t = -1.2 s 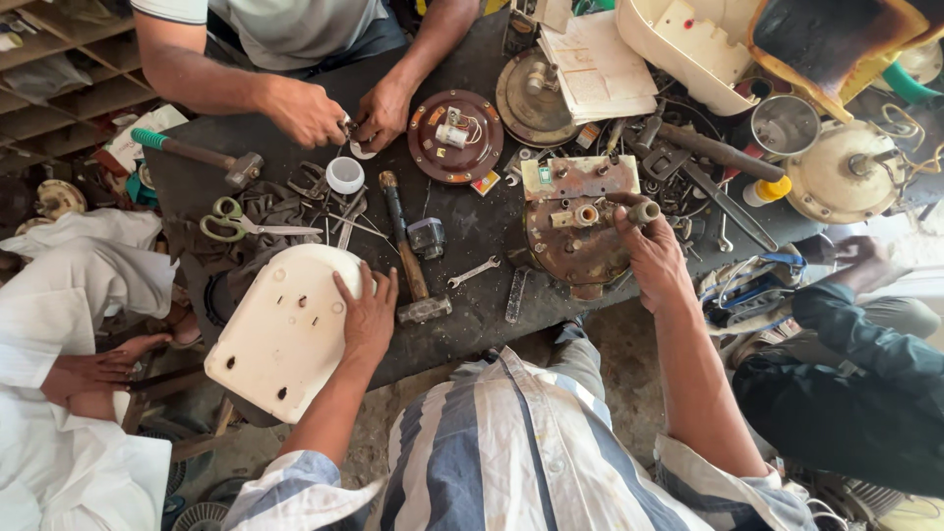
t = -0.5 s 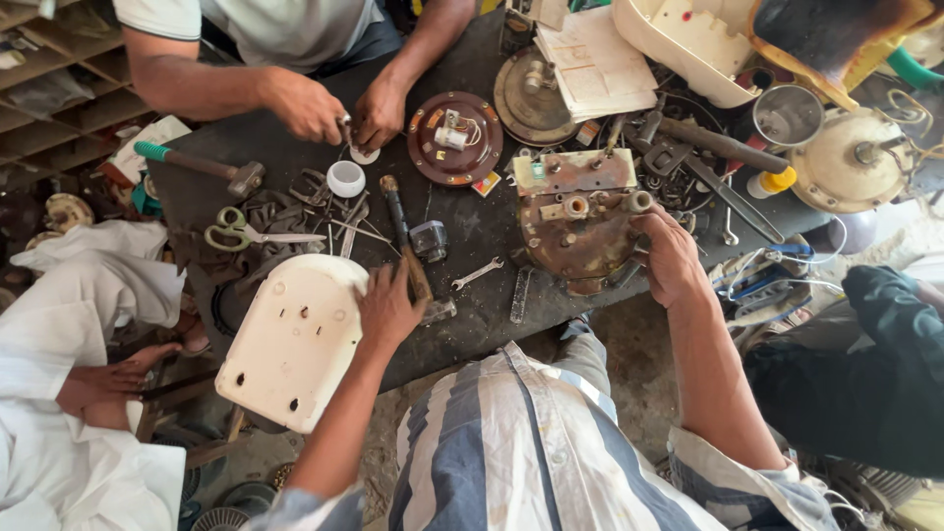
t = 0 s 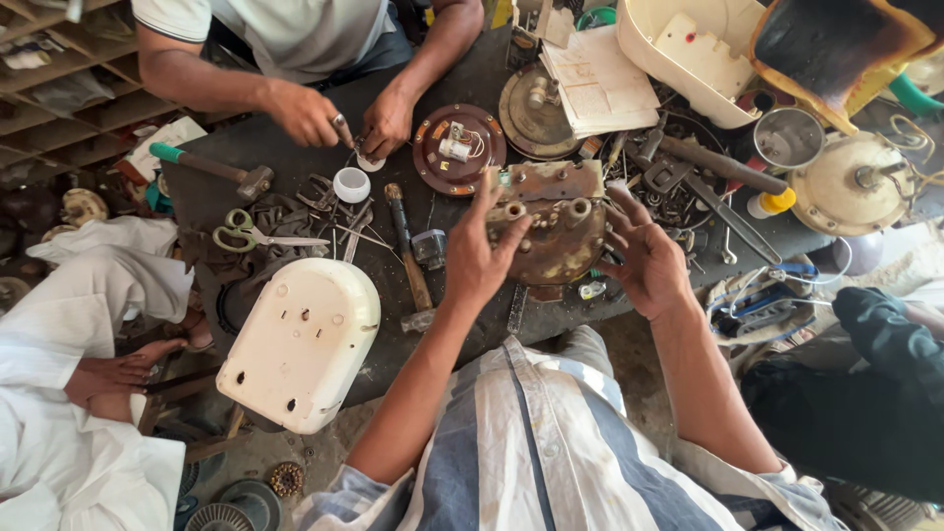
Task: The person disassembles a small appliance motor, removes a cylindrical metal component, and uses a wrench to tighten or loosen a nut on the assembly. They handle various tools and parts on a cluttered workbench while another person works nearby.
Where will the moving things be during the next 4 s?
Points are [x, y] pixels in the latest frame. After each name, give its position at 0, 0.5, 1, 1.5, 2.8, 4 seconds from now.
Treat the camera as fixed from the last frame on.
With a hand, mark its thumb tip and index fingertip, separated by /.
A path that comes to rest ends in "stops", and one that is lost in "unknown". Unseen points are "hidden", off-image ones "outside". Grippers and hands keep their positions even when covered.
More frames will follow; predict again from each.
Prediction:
rusty metal cylindrical tank assembly with pipe fittings: [549, 229] [479, 246] [500, 259] [543, 252] [526, 238] [509, 239]
left hand: [529, 219]/[483, 165] [446, 244]/[408, 204] [481, 266]/[422, 237] [549, 275]/[469, 257] [567, 269]/[533, 244] [561, 385]/[530, 364]
right hand: [632, 228]/[609, 189] [578, 236]/[543, 218] [559, 201]/[535, 209] [561, 183]/[541, 192] [512, 168]/[498, 178] [636, 201]/[624, 198]

